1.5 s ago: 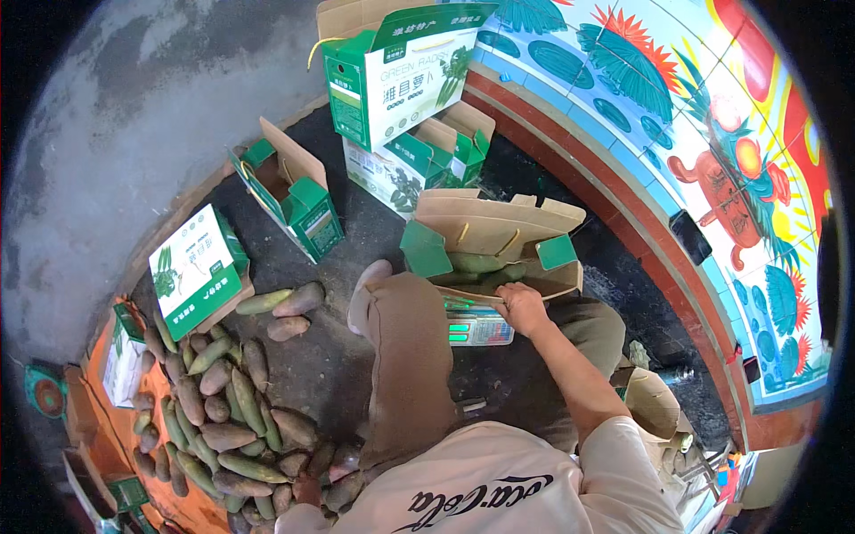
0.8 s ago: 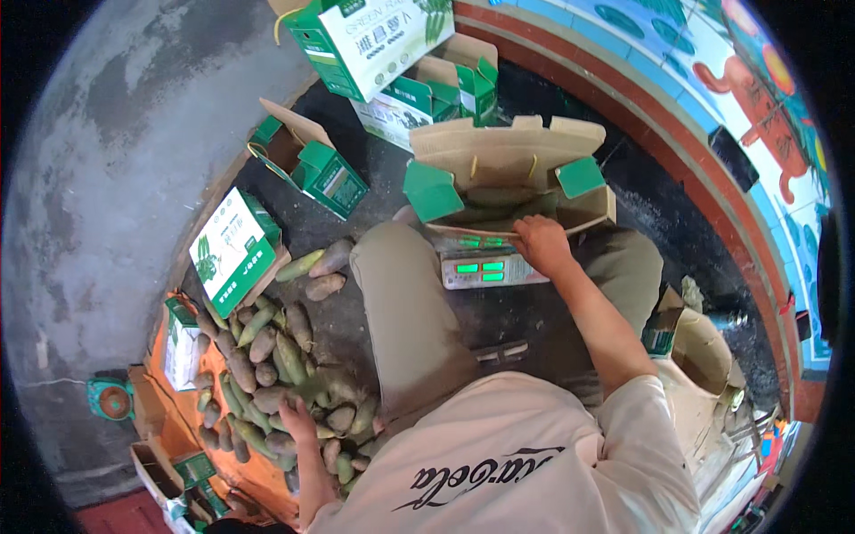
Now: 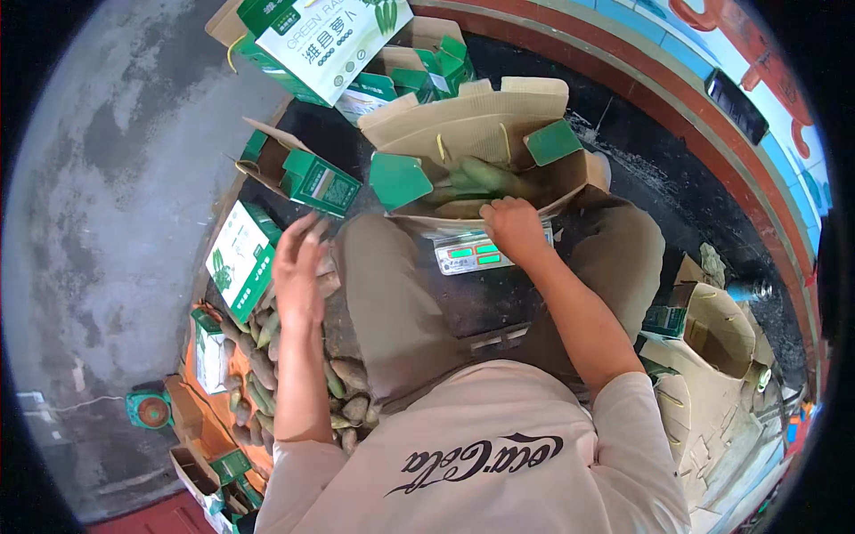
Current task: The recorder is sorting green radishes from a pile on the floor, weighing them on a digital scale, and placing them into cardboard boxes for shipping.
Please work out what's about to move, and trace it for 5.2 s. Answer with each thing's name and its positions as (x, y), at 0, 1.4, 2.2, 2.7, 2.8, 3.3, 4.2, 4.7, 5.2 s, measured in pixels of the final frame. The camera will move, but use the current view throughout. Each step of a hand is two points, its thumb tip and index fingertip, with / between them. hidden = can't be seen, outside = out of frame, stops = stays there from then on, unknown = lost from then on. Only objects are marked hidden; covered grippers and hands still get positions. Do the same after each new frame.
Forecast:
thick brown-green radish: hidden hidden (315, 340) (405, 181) (431, 174) (424, 214) stops
left hand: (315, 236)/(313, 219) (422, 440)/(403, 426) (325, 360)/(301, 358) (395, 212)/(368, 168) (416, 198)/(391, 157) (317, 298)/(304, 287) (438, 433)/(427, 426) (450, 450)/(444, 438) (402, 417)/(385, 409)
right hand: (495, 221)/(497, 222) (507, 221)/(505, 207) (500, 229)/(502, 219) (493, 232)/(496, 224) (492, 233)/(495, 223) (495, 229)/(499, 222) (510, 221)/(505, 207) (515, 215)/(510, 202) (507, 220)/(503, 208)

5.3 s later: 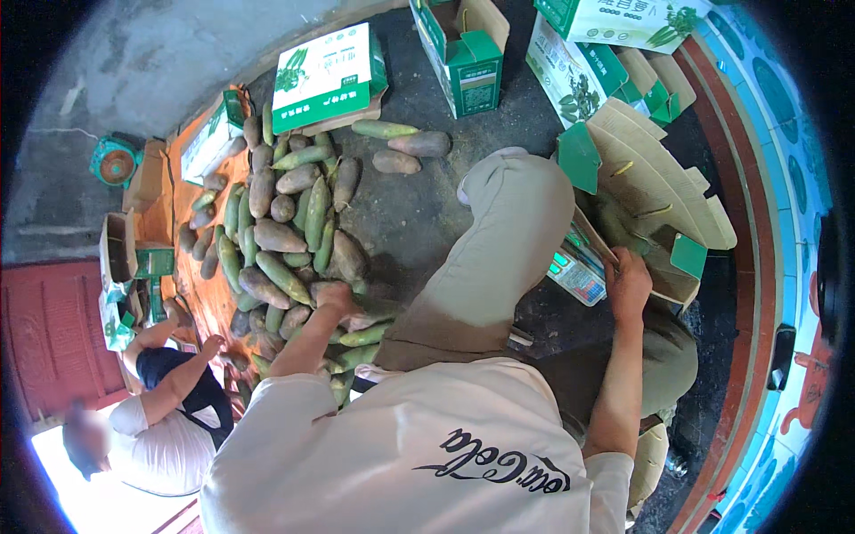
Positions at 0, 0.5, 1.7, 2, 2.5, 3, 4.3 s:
tapered green radish with root tail: hidden (375, 153) (609, 224) stops
left hand: (365, 316)/(349, 298) (369, 191)/(341, 174) (347, 278)/(342, 261) (353, 316)/(349, 302) (378, 315)/(360, 294) (380, 307)/(369, 290) (325, 236)/(306, 223)
right hand: (612, 263)/(620, 254) (603, 261)/(612, 259) (594, 260)/(603, 258) (595, 261)/(606, 253) (613, 268)/(622, 258) (614, 268)/(623, 255) (609, 278)/(622, 268)

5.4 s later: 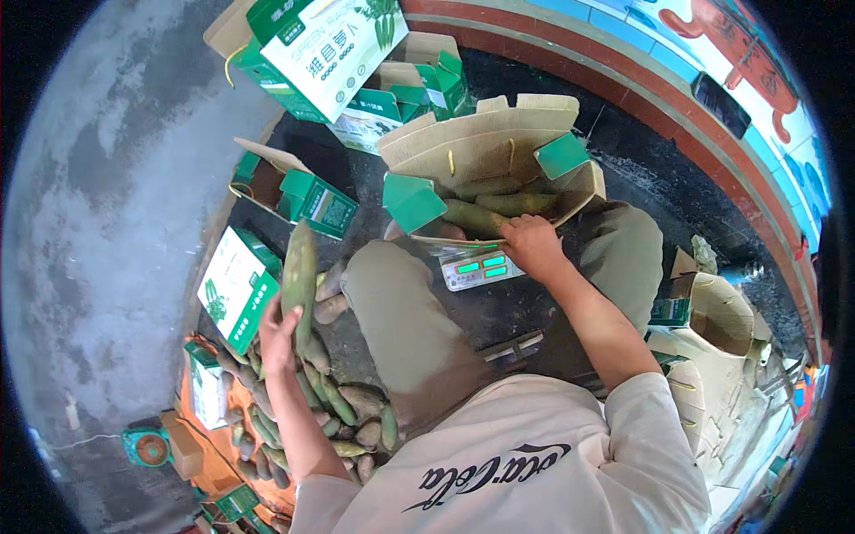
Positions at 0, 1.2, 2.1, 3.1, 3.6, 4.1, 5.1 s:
long green radish with root tail: (299, 280) (481, 188) stops
left hand: (302, 310)/(292, 291) (360, 401)/(347, 396) (426, 413)/(416, 405) (418, 412)/(399, 411) (422, 416)/(405, 411) (414, 426)/(391, 424) (418, 440)/(404, 439)
right hand: (508, 248)/(513, 237) (534, 221)/(530, 200) (675, 237)/(682, 232) (647, 227)/(654, 215) (636, 225)/(642, 206) (638, 228)/(649, 206) (667, 225)/(683, 217)

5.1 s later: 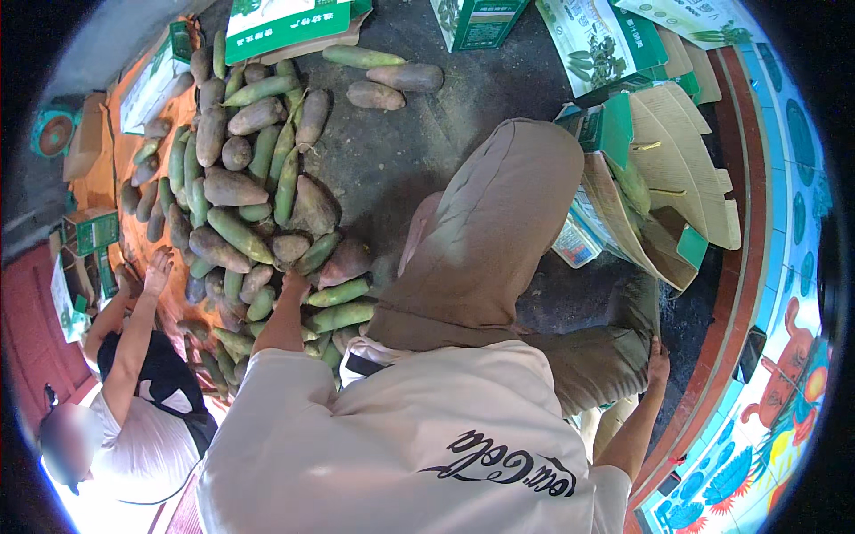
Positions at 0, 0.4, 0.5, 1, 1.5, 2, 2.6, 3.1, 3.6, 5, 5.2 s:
short yellow-green radish: (318, 252) (318, 252) (318, 252) (318, 252) (298, 251) (470, 81) (629, 199) stops
left hand: (307, 281)/(292, 269) (309, 283)/(305, 273) (297, 291)/(295, 285) (314, 284)/(298, 269) (320, 251)/(305, 250) (467, 128)/(432, 102) (512, 120)/(516, 60) (308, 250)/(306, 227) (335, 268)/(321, 234) (329, 235)/(310, 210) (306, 224)/(286, 212)
right hand: (655, 334)/(660, 340) (654, 336)/(659, 340) (652, 326)/(658, 331) (650, 325)/(658, 331) (645, 322)/(652, 333) (639, 319)/(647, 328) (640, 322)/(646, 330) (641, 324)/(649, 332) (647, 323)/(654, 332) (651, 330)/(658, 336) (646, 322)/(655, 327)

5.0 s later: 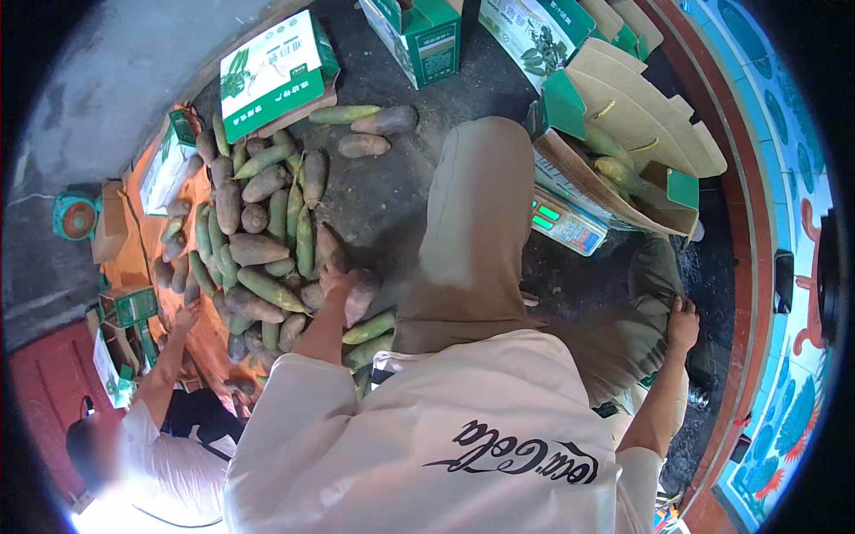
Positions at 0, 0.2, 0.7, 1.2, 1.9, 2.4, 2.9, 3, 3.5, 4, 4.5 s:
small brown radish: (363, 146) (363, 146) (363, 146) (363, 146) (363, 146) (363, 146) (352, 166) (353, 172) (323, 198) (516, 31) (606, 135)
left hand: (351, 281)/(329, 261) (330, 276)/(310, 268) (356, 276)/(328, 263) (355, 258)/(342, 245) (360, 198)/(344, 182) (355, 171)/(338, 144) (360, 178)/(360, 167) (361, 182)/(360, 171) (331, 200)/(323, 190) (514, 64)/(510, 5) (595, 153)/(629, 129)
right hand: (676, 291)/(686, 295) (669, 285)/(680, 288) (670, 287)/(682, 290) (667, 280)/(681, 284) (667, 291)/(679, 293) (670, 295)/(682, 293) (669, 296)/(680, 297) (668, 296)/(680, 297) (655, 277)/(667, 277) (656, 287)/(668, 292) (658, 284)/(667, 291)

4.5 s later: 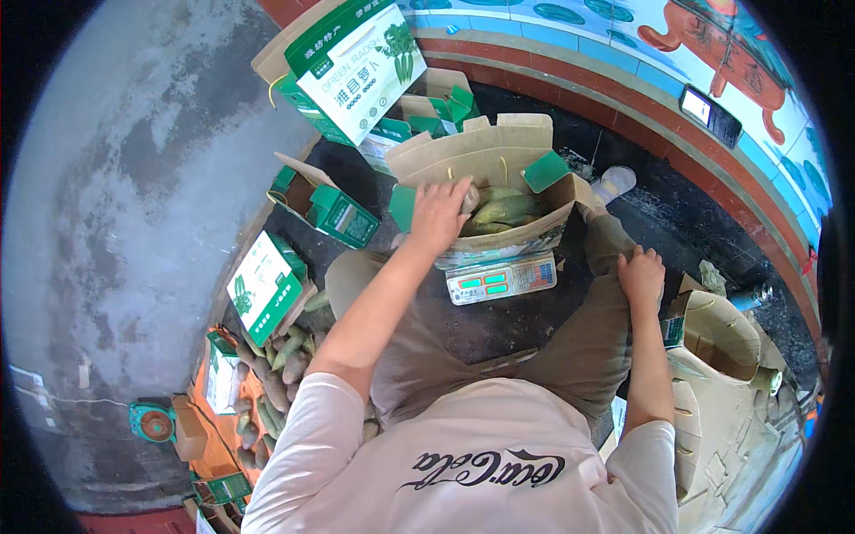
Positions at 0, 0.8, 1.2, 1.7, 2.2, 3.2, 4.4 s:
small brown radish: (462, 199) (447, 227) stops
left hand: (465, 218)/(467, 181) (332, 322)/(323, 313) (375, 417)/(368, 414) (409, 431)/(401, 418) (417, 448)/(405, 432) (416, 431)/(410, 422) (402, 423)/(397, 424)
right hand: (625, 259)/(641, 255) (630, 258)/(645, 255) (633, 259)/(647, 252) (635, 260)/(649, 253) (634, 259)/(649, 251) (635, 257)/(650, 248) (642, 253)/(654, 242)

